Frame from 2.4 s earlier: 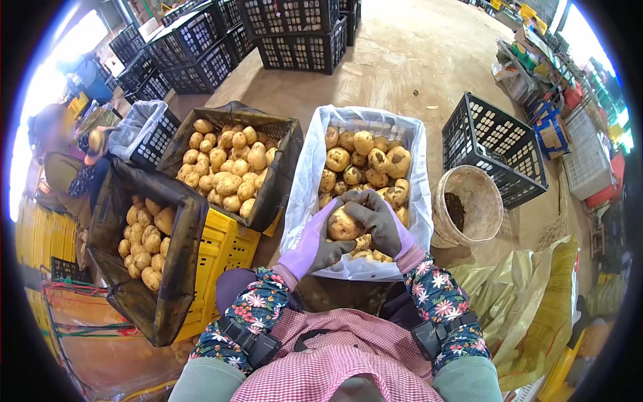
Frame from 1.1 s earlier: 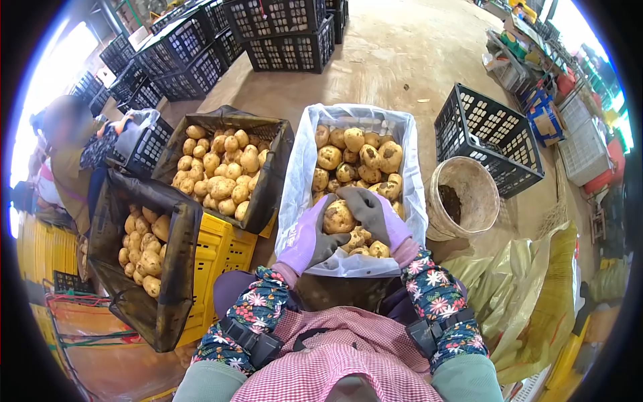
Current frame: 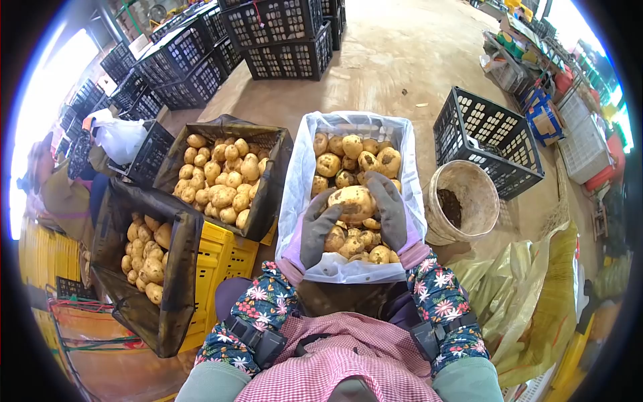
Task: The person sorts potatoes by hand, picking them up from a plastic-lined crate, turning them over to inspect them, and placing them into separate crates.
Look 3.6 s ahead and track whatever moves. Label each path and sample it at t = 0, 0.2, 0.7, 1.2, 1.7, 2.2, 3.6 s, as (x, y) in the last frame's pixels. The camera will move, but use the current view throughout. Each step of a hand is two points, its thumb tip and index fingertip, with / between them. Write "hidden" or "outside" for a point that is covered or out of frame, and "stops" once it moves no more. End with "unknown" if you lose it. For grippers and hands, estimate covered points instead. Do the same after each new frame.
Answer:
large dirt-patched potato: (352, 204) (350, 205) (353, 204) (352, 201) (350, 204) (351, 205) (324, 211)
left hand: (336, 209)/(337, 195) (330, 200)/(330, 187) (339, 198)/(345, 201) (346, 205)/(350, 200) (343, 203)/(350, 203) (347, 215)/(345, 203) (327, 233)/(307, 197)
right hand: (371, 191)/(366, 179) (361, 205)/(356, 189) (362, 198)/(362, 184) (365, 207)/(363, 185) (360, 203)/(359, 187) (362, 198)/(357, 187) (334, 209)/(337, 185)

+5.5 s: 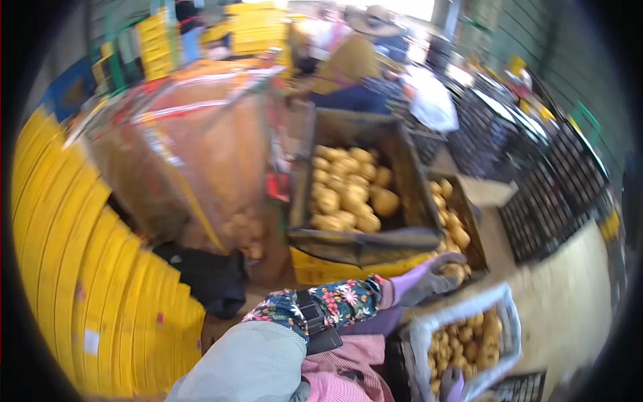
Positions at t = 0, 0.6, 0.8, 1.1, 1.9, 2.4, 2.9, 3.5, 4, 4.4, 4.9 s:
large oblong potato: hidden hidden hidden hidden (432, 335) (485, 350) (475, 346) (474, 354) (484, 357) (469, 355) (468, 347)

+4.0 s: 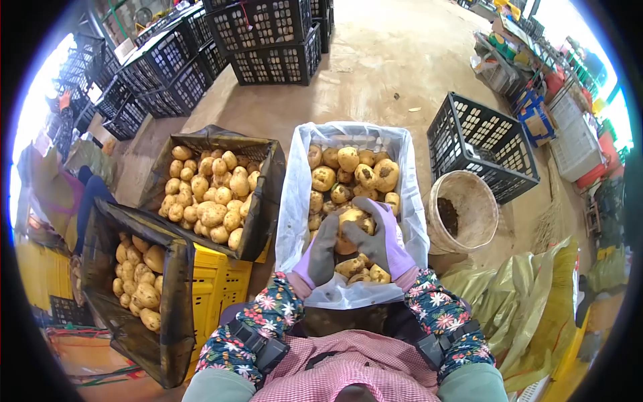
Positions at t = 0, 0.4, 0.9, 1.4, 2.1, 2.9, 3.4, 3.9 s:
large oblong potato: (353, 228) (339, 247) (328, 241) (334, 243) (333, 235) (334, 236) (336, 247) (326, 237)
left hand: (329, 221)/(346, 212) (316, 226)/(333, 232) (306, 223)/(325, 226) (326, 233)/(347, 227) (313, 231)/(338, 219) (320, 237)/(328, 222) (325, 239)/(334, 225) (349, 258)/(311, 217)
right hand: (356, 222)/(361, 201) (352, 226)/(348, 223) (342, 229)/(341, 214) (332, 252)/(337, 211) (352, 231)/(355, 210) (339, 234)/(340, 220) (343, 229)/(345, 219) (354, 225)/(351, 217)

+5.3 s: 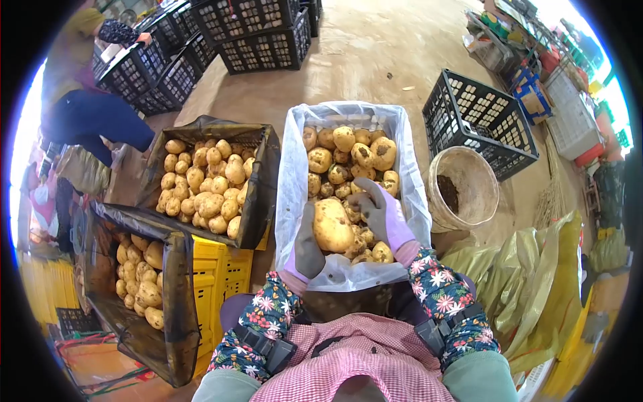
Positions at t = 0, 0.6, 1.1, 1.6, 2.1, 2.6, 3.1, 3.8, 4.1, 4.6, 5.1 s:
large oblong potato: (333, 225) (310, 223) (132, 281) (141, 243) stops
oval yellow potato: hidden hidden hidden hidden (327, 217) (342, 223) (339, 222) (322, 224) (126, 235) hidden hidden
mud-spotted oval potato: hidden hidden hidden hidden hidden hidden hidden hidden hidden (364, 188) (333, 223)
left hand: (330, 224)/(333, 206) (284, 211)/(322, 205) (145, 278)/(126, 271) (263, 207)/(266, 193) (277, 200)/(287, 192) (353, 252)/(332, 205) (345, 239)/(327, 197) (292, 208)/(320, 205) (120, 244)/(135, 216) (300, 203)/(320, 201) (312, 224)/(337, 217)
right hand: (361, 196)/(356, 187) (347, 195)/(343, 186) (371, 191)/(366, 182) (340, 218)/(338, 205) (324, 209)/(326, 208) (345, 231)/(354, 202) (350, 206)/(348, 197) (346, 207)/(337, 202) (397, 183)/(394, 171) (359, 201)/(363, 177) (327, 232)/(340, 195)

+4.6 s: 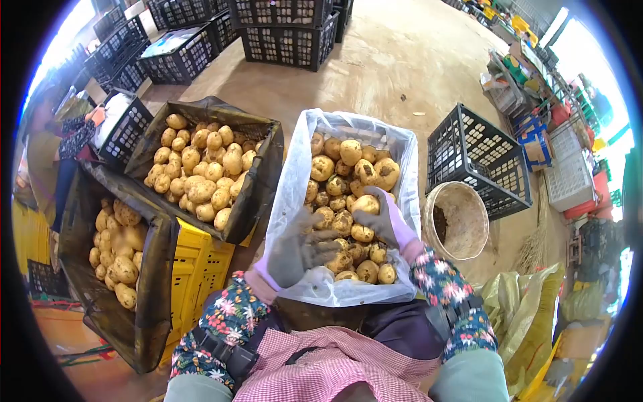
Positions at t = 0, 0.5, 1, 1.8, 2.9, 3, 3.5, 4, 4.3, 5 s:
mud-spotted oval potato: (366, 207) (333, 238) (325, 236) (334, 236) (317, 243) (319, 244) (222, 219) hidden hidden hidden
left hand: (304, 212)/(322, 213) (311, 235)/(338, 232) (322, 243)/(331, 229) (311, 232)/(339, 231) (297, 229)/(330, 234) (299, 232)/(332, 236) (197, 213)/(230, 205) (252, 205)/(279, 206) (283, 208)/(301, 212) (339, 249)/(330, 216)
right hand: (359, 219)/(365, 196) (327, 247)/(347, 211) (326, 245)/(339, 214) (352, 224)/(347, 217) (322, 248)/(328, 218) (321, 243)/(327, 213) (386, 205)/(376, 200) (377, 207)/(378, 197) (376, 196)/(379, 187) (353, 217)/(325, 236)

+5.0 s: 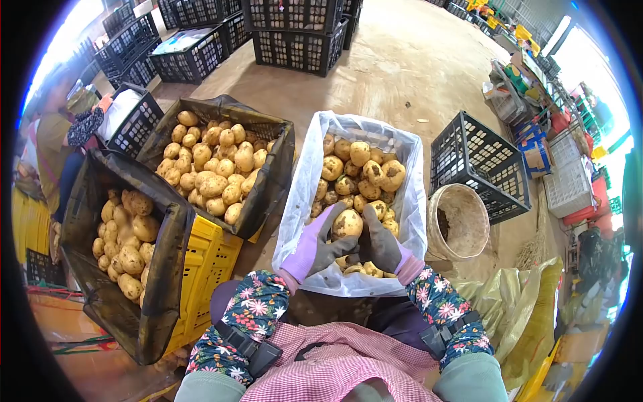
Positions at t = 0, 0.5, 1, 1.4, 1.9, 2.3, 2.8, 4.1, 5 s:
mud-spotted yellow potato: (347, 225) (345, 232) (338, 237) (319, 231) (118, 208) hidden hidden hidden hidden
oblong potato with dark patches: (374, 173) (374, 173) (374, 173) (373, 171) (378, 201) (347, 230) (348, 230) (339, 230) (331, 240)
left hand: (353, 238)/(344, 208) (334, 213)/(338, 217) (325, 216)/(343, 220) (303, 207)/(325, 212) (124, 202)/(132, 189) (328, 216)/(350, 220) (336, 211)/(359, 218) (326, 225)/(345, 220) (309, 216)/(338, 228)
right hand: (366, 209)/(338, 227) (353, 208)/(338, 230) (348, 219)/(349, 219) (374, 176)/(379, 162) (385, 204)/(377, 186) (340, 244)/(353, 205) (359, 217)/(356, 213) (341, 235)/(354, 203) (354, 218)/(352, 212)

